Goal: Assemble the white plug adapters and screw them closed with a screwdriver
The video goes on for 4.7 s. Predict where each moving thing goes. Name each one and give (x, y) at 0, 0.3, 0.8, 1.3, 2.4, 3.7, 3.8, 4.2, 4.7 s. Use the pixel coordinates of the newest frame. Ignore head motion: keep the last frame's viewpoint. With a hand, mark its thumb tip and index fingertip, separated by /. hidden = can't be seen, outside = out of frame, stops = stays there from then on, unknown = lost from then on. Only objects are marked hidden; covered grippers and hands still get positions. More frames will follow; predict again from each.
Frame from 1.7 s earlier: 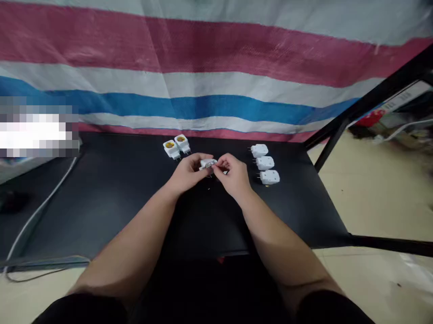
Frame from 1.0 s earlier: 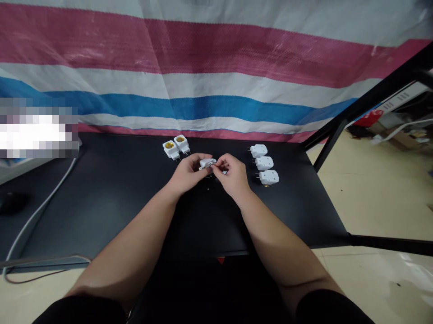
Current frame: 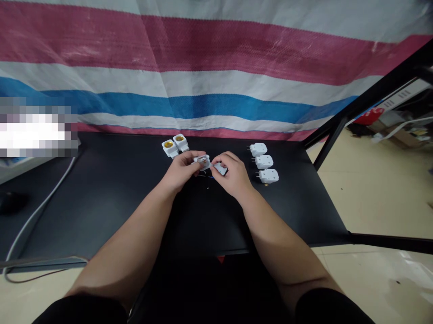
left hand: (207, 164)/(206, 155) (200, 161)/(199, 152) (201, 162)/(201, 153) (212, 167)/(211, 159) (214, 168)/(214, 160) (209, 168)/(204, 153) (207, 168)/(204, 154) (208, 170)/(208, 155) (208, 171)/(210, 157)
right hand: (214, 167)/(212, 167) (210, 189)/(208, 188) (209, 175)/(210, 177) (213, 168)/(210, 168) (208, 165)/(215, 162) (211, 166)/(213, 161) (211, 166)/(214, 161) (213, 163)/(213, 159) (213, 162)/(216, 160)

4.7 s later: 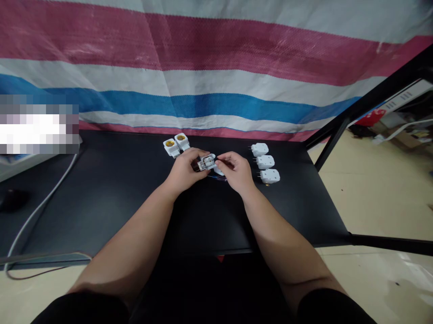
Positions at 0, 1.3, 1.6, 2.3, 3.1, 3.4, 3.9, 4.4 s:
white plug adapter body: (207, 162) (209, 164) (210, 164) (212, 181) (210, 175) stops
white adapter cover: (219, 171) hidden hidden (219, 165) (210, 172) stops
left hand: (209, 170)/(211, 157) (212, 176)/(212, 160) (214, 175)/(212, 157) (211, 191)/(217, 179) (211, 184)/(210, 172) stops
right hand: (214, 162)/(217, 160) (213, 161)/(213, 156) (215, 159)/(214, 158) (221, 168)/(218, 164) (215, 177)/(210, 173) (215, 179)/(209, 176) (214, 179)/(213, 177) (214, 179)/(214, 177)

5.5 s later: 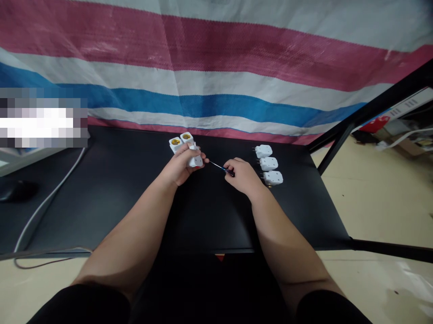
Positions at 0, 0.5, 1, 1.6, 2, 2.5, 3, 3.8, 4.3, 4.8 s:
white plug adapter body: (195, 159) (190, 158) (193, 161) (196, 164) (197, 164) (198, 165) stops
thin blue-handled screwdriver: (223, 168) (230, 155) (225, 161) stops
left hand: (201, 153)/(197, 150) (198, 149)/(196, 147) (201, 148)/(201, 151) (206, 157)/(204, 154) (208, 159)/(202, 157) (208, 161)/(205, 161) (208, 161)/(205, 160) (212, 161)/(207, 162) stops
right hand: (230, 175)/(224, 171) (239, 160)/(234, 158) (227, 165)/(227, 162) (232, 161)/(228, 157) (228, 158)/(228, 164) (231, 154)/(230, 167) (228, 158)/(230, 159) (232, 154)/(234, 163) (231, 155)/(232, 165) (232, 155)/(234, 160)

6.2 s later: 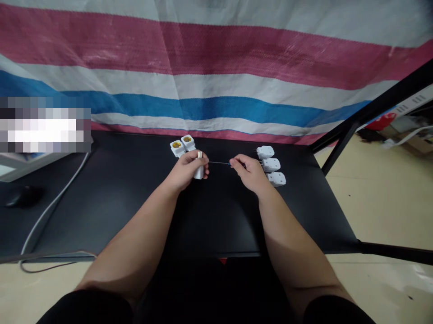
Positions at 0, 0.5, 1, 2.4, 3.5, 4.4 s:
left hand: (209, 160)/(206, 161) (198, 153)/(195, 152) (201, 155)/(198, 154) stops
right hand: (228, 160)/(231, 168) (229, 165)/(230, 166) (227, 168)/(229, 166) (225, 167)/(229, 169) (225, 163)/(231, 176) (223, 168)/(228, 173)

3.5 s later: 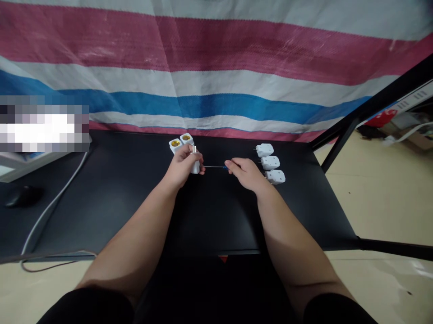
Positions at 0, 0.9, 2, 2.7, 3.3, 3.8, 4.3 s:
right hand: (224, 161)/(231, 174) (223, 167)/(228, 172) (225, 166)/(224, 166) (225, 163)/(229, 169) (223, 166)/(228, 167) (223, 164)/(231, 170) (223, 162)/(232, 172)

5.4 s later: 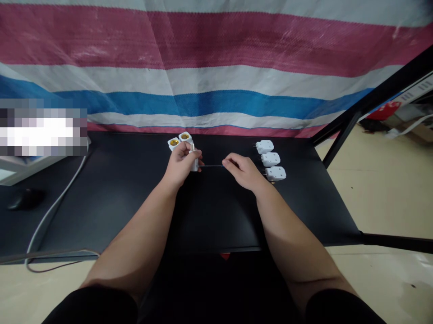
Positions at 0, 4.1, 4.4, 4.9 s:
white plug adapter body: (194, 160) (164, 156) stops
thin blue-handled screwdriver: (221, 166) (225, 176) hidden hidden
white plug adapter: (265, 146) (212, 170) (218, 174) (214, 170)
left hand: (201, 149)/(193, 152) (217, 156)/(217, 154) (224, 166)/(224, 161) (221, 166)/(218, 162)
right hand: (221, 161)/(227, 169) (237, 254)/(237, 241) (245, 267)/(235, 258) (218, 179)/(219, 165)

